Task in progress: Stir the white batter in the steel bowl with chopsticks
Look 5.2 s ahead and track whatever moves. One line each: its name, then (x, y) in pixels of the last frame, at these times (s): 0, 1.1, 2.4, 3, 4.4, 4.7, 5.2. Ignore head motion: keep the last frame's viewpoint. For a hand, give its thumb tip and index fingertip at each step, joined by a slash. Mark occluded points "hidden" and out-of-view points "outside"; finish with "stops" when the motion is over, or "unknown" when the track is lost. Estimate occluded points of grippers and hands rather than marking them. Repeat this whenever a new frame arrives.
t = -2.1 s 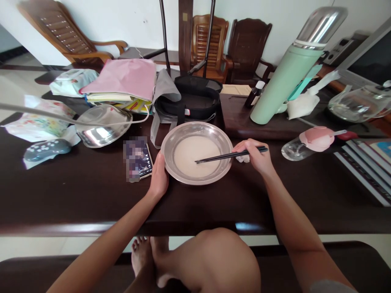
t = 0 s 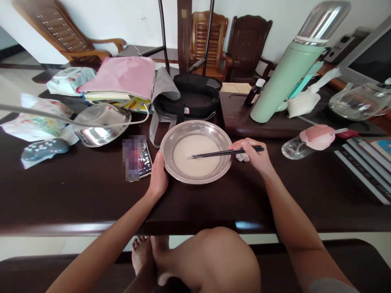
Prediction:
pair of black chopsticks: (228, 152) (237, 152) (229, 153) (232, 155) (228, 154) (229, 155) (235, 151)
right hand: (241, 142)/(235, 151) (249, 138)/(240, 150) (243, 141)/(238, 152) (246, 140)/(240, 152) (243, 140)/(238, 151) (244, 140)/(239, 151) (246, 138)/(240, 150)

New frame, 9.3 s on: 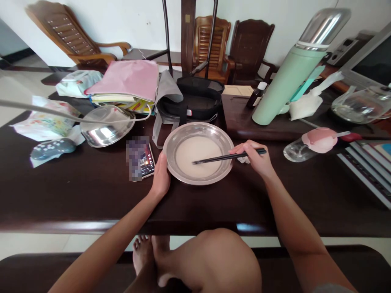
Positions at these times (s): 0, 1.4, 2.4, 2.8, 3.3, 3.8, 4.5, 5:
pair of black chopsticks: (230, 157) (230, 156) (233, 158) (231, 158) (238, 154) (230, 157) (230, 156) (236, 153)

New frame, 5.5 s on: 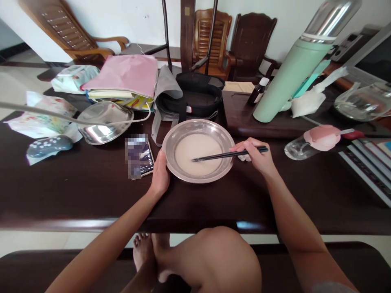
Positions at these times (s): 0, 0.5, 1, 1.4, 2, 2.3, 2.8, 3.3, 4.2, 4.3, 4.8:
pair of black chopsticks: (230, 155) (236, 151) (234, 155) (231, 153) (234, 155) (239, 153) (231, 153) (238, 151) (232, 151) (237, 150) (235, 153)

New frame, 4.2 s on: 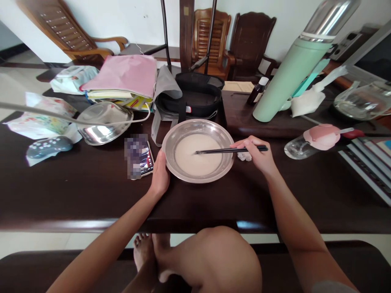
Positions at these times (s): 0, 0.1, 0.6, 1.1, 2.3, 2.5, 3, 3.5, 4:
pair of black chopsticks: (232, 151) (236, 150) (235, 153) (231, 150) (239, 151) (231, 151) (238, 151) (229, 154) (233, 149)

